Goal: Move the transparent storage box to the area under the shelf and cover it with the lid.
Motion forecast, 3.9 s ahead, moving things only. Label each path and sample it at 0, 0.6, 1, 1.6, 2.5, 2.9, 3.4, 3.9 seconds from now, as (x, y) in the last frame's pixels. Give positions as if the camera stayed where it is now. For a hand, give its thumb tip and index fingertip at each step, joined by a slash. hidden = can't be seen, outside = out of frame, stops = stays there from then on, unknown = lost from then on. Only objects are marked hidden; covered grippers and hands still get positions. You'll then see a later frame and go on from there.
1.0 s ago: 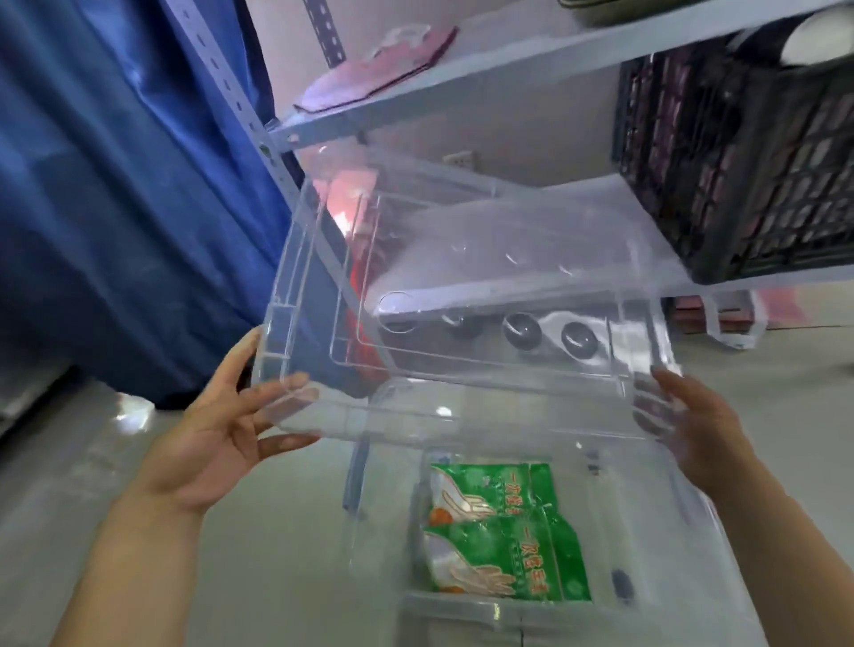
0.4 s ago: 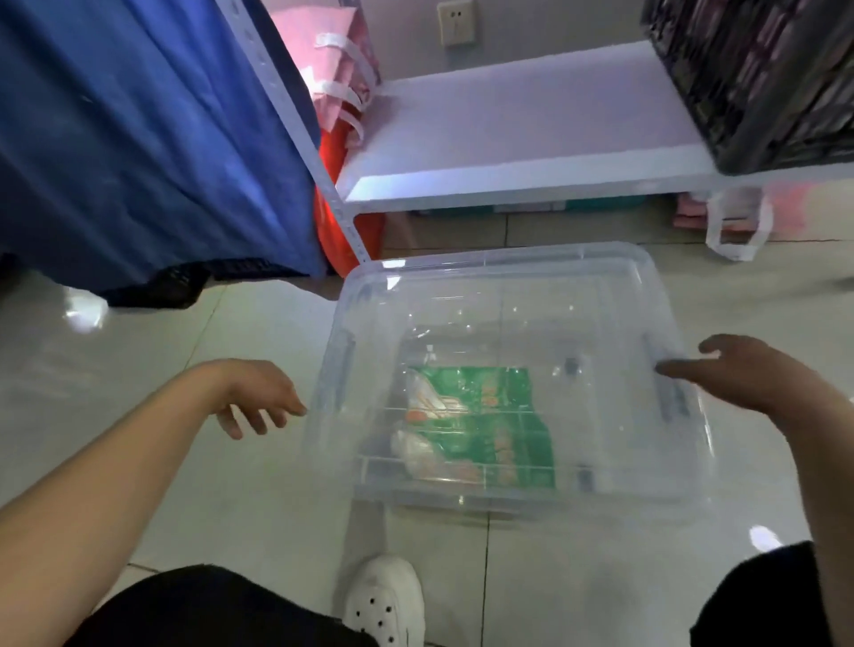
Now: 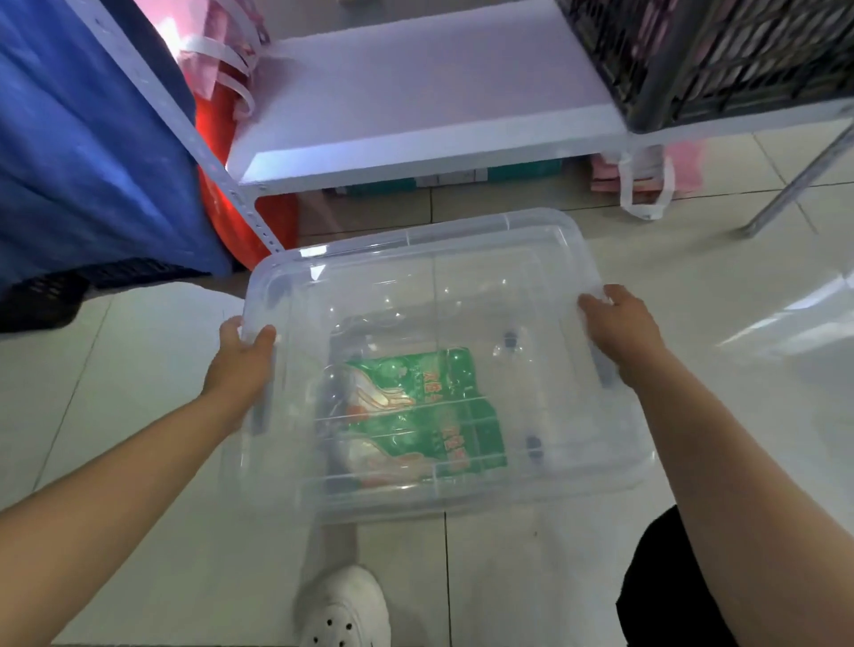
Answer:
transparent plastic lid: (438, 360) (447, 367) (446, 323) (447, 323) (389, 46) outside outside outside
transparent storage box: (438, 384) (437, 389) (441, 347) (446, 349) (383, 138) (395, 7) outside outside
left hand: (268, 327)/(246, 324) (276, 341)/(265, 371) (288, 285)/(278, 321) (295, 286)/(294, 281) (59, 95)/(94, 109) outside (313, 122)/(237, 6) (286, 4)/outside
right hand: (582, 297)/(596, 297) (595, 311)/(623, 338) (603, 298)/(625, 329) (606, 295)/(645, 266) outside outside (496, 67)/outside (488, 4)/outside

